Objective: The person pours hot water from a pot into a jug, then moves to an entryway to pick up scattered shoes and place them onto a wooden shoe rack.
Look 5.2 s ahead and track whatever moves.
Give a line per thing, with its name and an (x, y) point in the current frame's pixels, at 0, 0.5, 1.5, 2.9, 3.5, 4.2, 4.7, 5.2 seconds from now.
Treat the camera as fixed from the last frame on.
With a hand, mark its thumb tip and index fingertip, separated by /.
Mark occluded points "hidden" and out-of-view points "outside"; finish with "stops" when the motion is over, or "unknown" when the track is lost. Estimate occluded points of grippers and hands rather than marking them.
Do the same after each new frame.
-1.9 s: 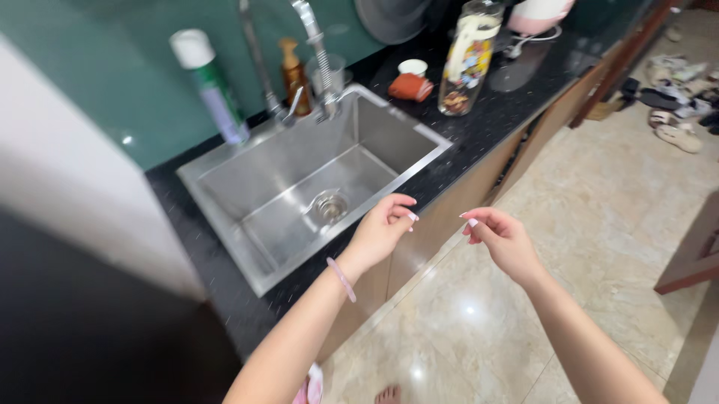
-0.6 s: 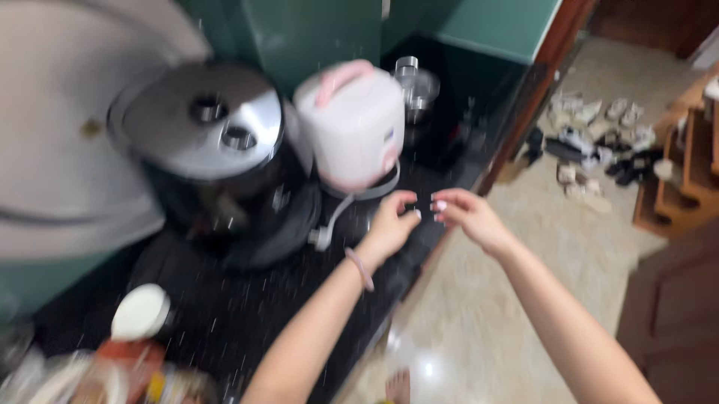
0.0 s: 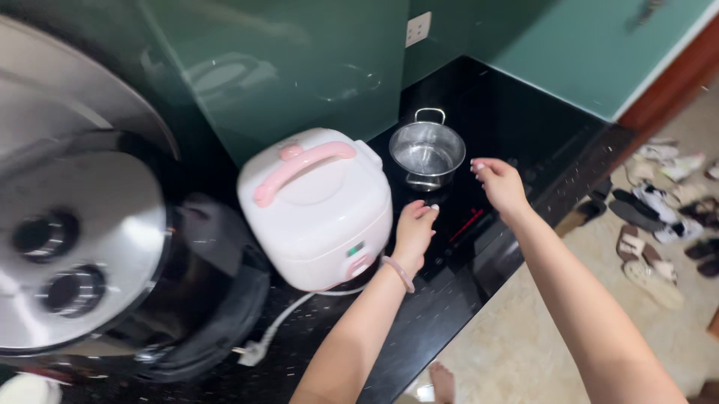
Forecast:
small steel pot with two handles: (427, 154) (422, 157) (416, 155) (409, 160) (409, 159) (410, 159) (408, 159) (413, 156)
left hand: (435, 208)/(424, 201) (410, 189)/(408, 187) (402, 191)/(403, 189) (396, 191)/(393, 191) (397, 190)/(394, 191) stops
right hand: (479, 165)/(472, 162) (438, 115)/(433, 113) (444, 110)/(436, 113) (422, 118)/(419, 119) (423, 117)/(421, 119) (423, 117)/(421, 121) (422, 118)/(419, 120) (442, 117)/(437, 120)

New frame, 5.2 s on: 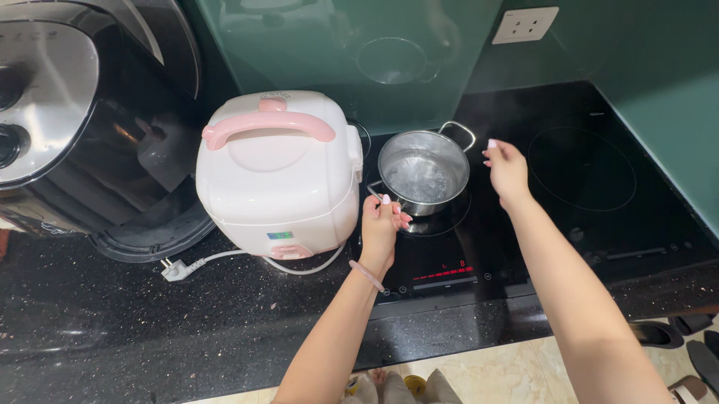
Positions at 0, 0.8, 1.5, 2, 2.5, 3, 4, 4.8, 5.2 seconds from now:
small steel pot with two handles: (424, 171) (421, 171) (422, 171) (421, 172) (423, 172) (423, 172) (422, 171) (421, 175) (421, 186)
right hand: (490, 143)/(488, 143) (495, 269)/(500, 237) (497, 291)/(511, 263) (492, 302)/(508, 272) (488, 306)/(510, 274) (490, 304)/(510, 272) (491, 301)/(523, 263) (491, 236)/(507, 210) (464, 137)/(459, 143)

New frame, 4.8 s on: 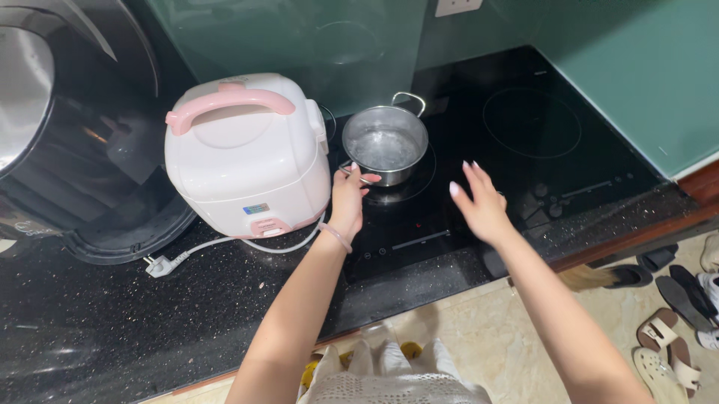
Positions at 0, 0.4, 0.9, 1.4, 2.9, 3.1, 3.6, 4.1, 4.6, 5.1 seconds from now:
small steel pot with two handles: (384, 144) (384, 155) (375, 209) (58, 393) outside outside outside outside outside outside
left hand: (355, 166)/(359, 167) (354, 178)/(357, 183) (327, 227)/(334, 236) outside/(29, 351) outside outside outside outside outside outside
right hand: (455, 190)/(467, 165) (421, 106)/(418, 113) (441, 136)/(435, 146) (236, 226)/(240, 246) outside outside outside outside outside outside

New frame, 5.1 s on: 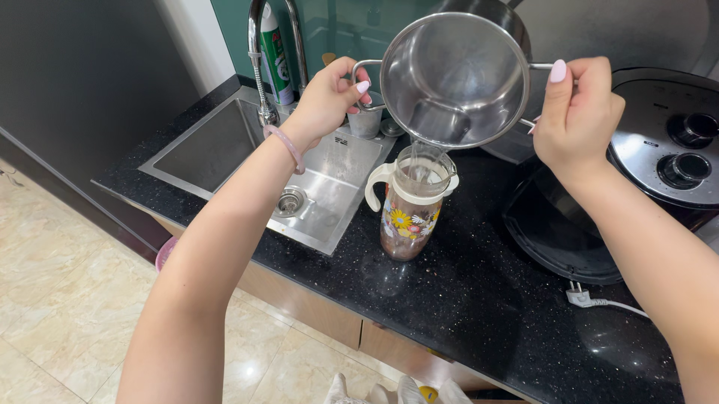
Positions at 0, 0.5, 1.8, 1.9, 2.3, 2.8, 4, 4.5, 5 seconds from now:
small steel pot with two handles: (455, 76) (452, 71) (453, 239) (444, 242) (439, 241) (439, 241) hidden hidden hidden
glass jug with flower print: (412, 208) (412, 208) (362, 155) (355, 141) (342, 112) (270, 156) outside outside outside
white round jug lid: (445, 181) (445, 181) (445, 181) (445, 181) (439, 179) (383, 78) outside outside hidden
left hand: (364, 87)/(365, 83) (359, 93)/(358, 90) (326, 136)/(322, 140) (317, 119)/(314, 123) (298, 95)/(296, 102) (227, 142)/(230, 145) outside outside unknown
right hand: (558, 72)/(559, 87) (548, 100)/(560, 104) (506, 207)/(505, 227) (493, 212)/(494, 232) (450, 181)/(462, 164) (380, 98)/(387, 59) outside outside outside

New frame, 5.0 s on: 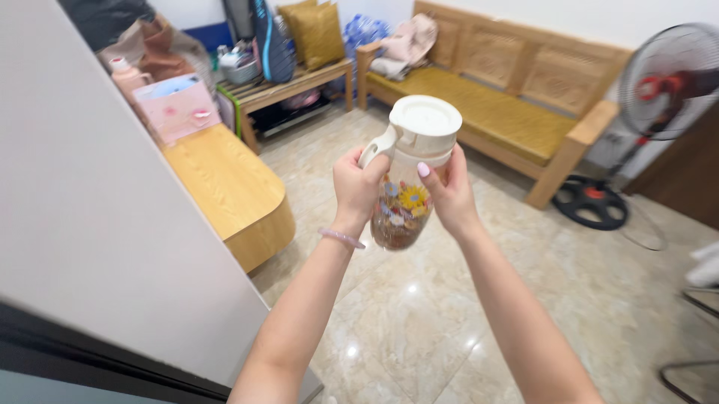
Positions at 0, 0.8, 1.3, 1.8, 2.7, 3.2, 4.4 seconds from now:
glass jug with flower print: (409, 183) (310, 114) (231, 87) (194, 90) (175, 108) (173, 89) hidden
white round jug lid: (426, 117) (297, 76) (215, 56) (184, 70) (166, 94) (163, 78) hidden
left hand: (382, 156)/(385, 160) (293, 109)/(292, 117) (207, 92)/(210, 91) (184, 102)/(183, 105) (170, 134)/(166, 135) (185, 136)/(179, 138) outside
right hand: (422, 166)/(438, 139) (290, 81)/(299, 71) (228, 86)/(216, 64) (188, 85)/(182, 72) (176, 116)/(178, 95) (173, 110)/(162, 100) outside

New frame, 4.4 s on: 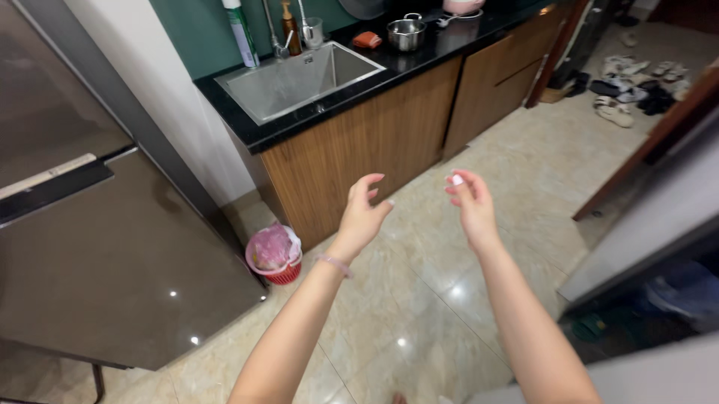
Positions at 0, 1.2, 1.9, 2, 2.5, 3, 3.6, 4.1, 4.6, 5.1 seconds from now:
small steel pot with two handles: (407, 33) (407, 33) (397, 45) (398, 43) (486, 24) (572, 3) (645, 22) (622, 30) (613, 21) outside
wide wooden drawer with wire pot rack: (530, 47) (530, 47) (530, 47) (530, 47) (530, 47) (530, 47) (544, 26) (541, 33) (547, 26) (558, 37)
wooden cutlery drawer: (477, 95) (477, 95) (473, 93) (472, 93) (476, 77) stops
left hand: (389, 203)/(380, 177) (411, 33)/(407, 21) (393, 41)/(392, 48) (396, 41)/(397, 44) (464, 7)/(465, 8) outside (529, 41)/(530, 29) (534, 37)/(524, 31) (548, 32)/(532, 22) (561, 35)/(552, 39)
right hand: (458, 179)/(455, 172) (492, 38)/(481, 56) (489, 48)/(462, 59) (488, 50)/(465, 63) outside/(508, 3) outside outside/(667, 6) (648, 4)/(645, 10) outside outside

